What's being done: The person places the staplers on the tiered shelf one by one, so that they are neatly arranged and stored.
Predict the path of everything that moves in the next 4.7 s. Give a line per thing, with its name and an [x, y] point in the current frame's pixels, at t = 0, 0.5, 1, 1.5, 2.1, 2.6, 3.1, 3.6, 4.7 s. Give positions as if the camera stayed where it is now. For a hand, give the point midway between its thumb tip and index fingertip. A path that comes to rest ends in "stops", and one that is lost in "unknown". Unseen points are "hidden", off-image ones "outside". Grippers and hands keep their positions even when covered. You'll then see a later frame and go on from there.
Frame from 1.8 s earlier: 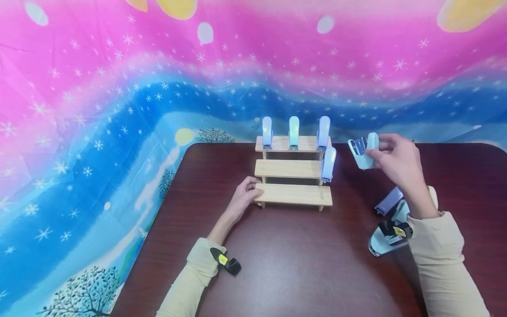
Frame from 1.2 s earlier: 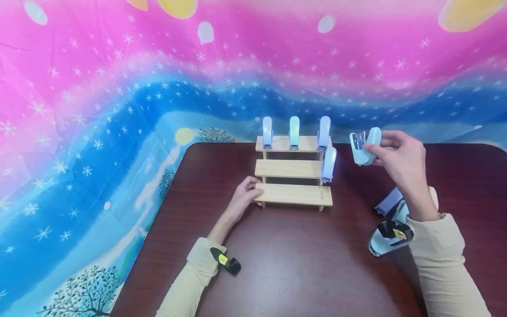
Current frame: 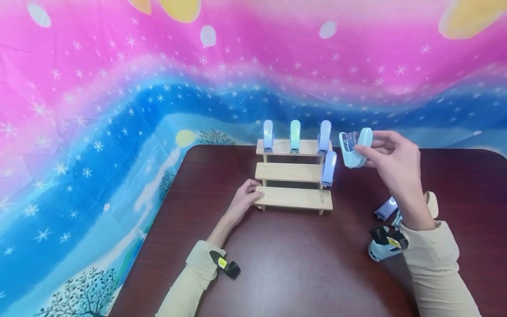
mint green stapler: [356, 149] [328, 154] [308, 164] [303, 169] stops
right hand: [367, 140] [336, 145] [313, 155] [306, 164] [302, 164] [303, 163] [324, 146] [371, 145] [395, 188]

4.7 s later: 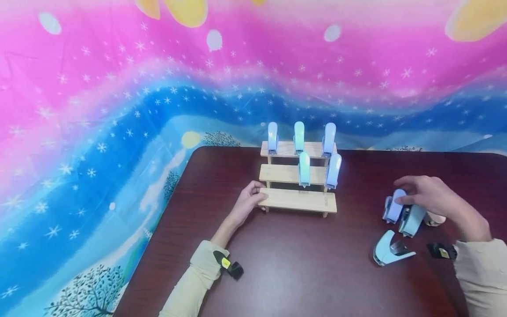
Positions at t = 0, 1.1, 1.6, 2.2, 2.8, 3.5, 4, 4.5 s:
lavender stapler: [394, 206] [387, 199] [385, 195] [389, 182] [386, 170] [385, 159] [377, 150] [361, 144]
right hand: [400, 191] [390, 192] [389, 187] [395, 175] [392, 163] [390, 150] [385, 139] [370, 133]

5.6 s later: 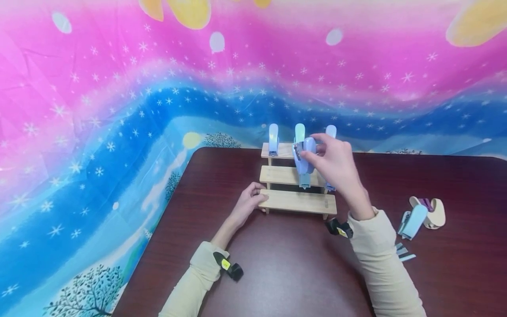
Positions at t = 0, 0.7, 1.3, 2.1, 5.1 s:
lavender stapler: [305, 157] [280, 170] [275, 171] stops
right hand: [309, 145] [282, 167] [275, 167] [339, 139] unknown

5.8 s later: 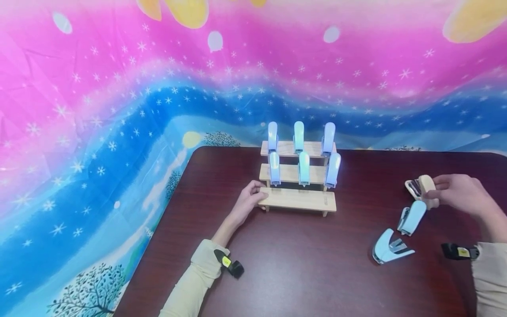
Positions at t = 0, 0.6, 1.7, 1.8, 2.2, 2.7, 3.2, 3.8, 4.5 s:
cream stapler: hidden [401, 182] [333, 200] stops
mint green stapler: [412, 217] [412, 217] [412, 217] [412, 217] [412, 217] [412, 217] [412, 217] [408, 215] [381, 184]

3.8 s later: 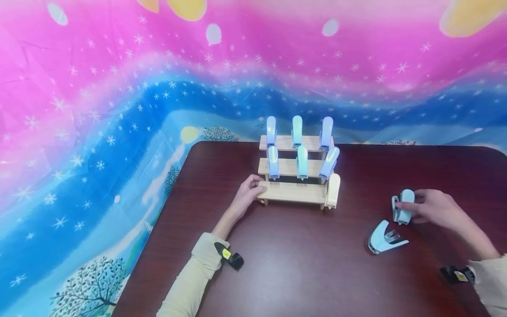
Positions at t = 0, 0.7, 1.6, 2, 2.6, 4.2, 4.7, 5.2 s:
mint green stapler: [404, 207] [379, 177] [315, 193] [308, 195] [303, 193] stops
mint green stapler: [384, 239] [384, 239] [384, 239] [384, 239] [384, 239] [385, 242] [383, 240] [378, 215]
right hand: [408, 203] [385, 174] [318, 190] [310, 194] [303, 191] [379, 225] [377, 223] [377, 213]

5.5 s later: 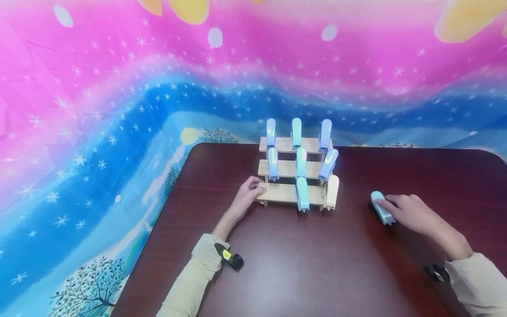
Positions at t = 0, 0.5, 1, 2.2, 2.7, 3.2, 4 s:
mint green stapler: [382, 208] [383, 203] [386, 183] [330, 173] [295, 184] [279, 191] [275, 188]
right hand: [383, 202] [389, 201] [394, 181] [341, 169] [305, 181] [288, 192] [280, 190]

